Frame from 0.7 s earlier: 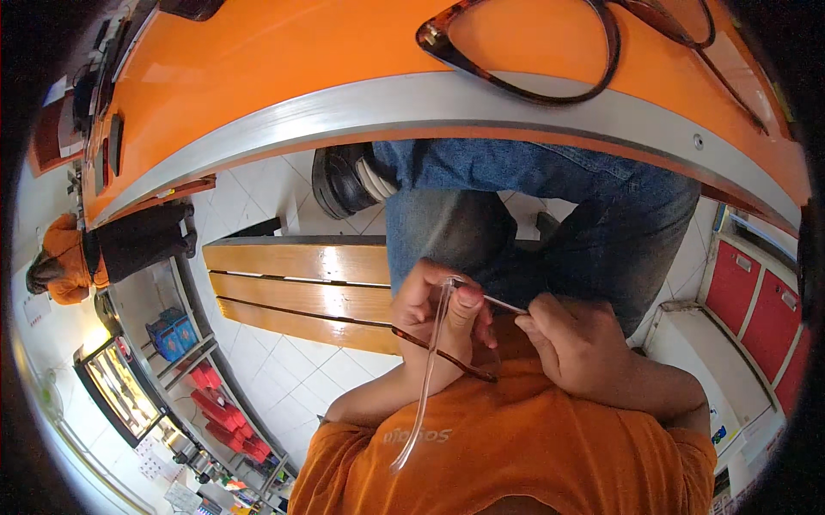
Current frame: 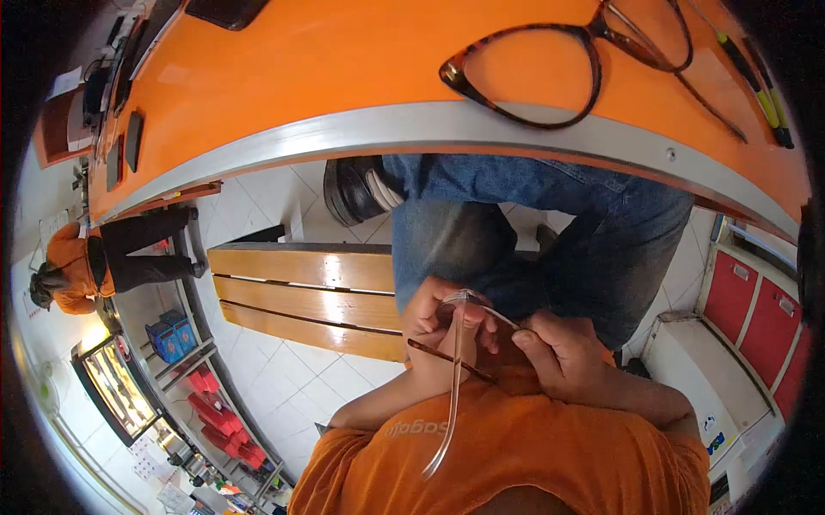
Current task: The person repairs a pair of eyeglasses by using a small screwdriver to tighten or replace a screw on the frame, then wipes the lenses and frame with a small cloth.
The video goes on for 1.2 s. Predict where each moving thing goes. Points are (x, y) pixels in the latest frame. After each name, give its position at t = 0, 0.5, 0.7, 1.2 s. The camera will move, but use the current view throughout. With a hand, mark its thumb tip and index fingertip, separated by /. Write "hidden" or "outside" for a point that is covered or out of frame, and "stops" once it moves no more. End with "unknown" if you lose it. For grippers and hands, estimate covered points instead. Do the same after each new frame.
clear and brown eyeglass temple arms: (458, 362) (384, 328) (400, 345) (411, 354)
small metal screwdriver: (508, 322) (535, 287) (505, 320) (503, 321)
left hand: (469, 302)/(463, 304) (416, 303)/(433, 280) (442, 309)/(445, 280) (447, 315)/(451, 285)
right hand: (517, 341)/(535, 347) (543, 317)/(553, 332) (521, 341)/(540, 341) (518, 342)/(540, 343)

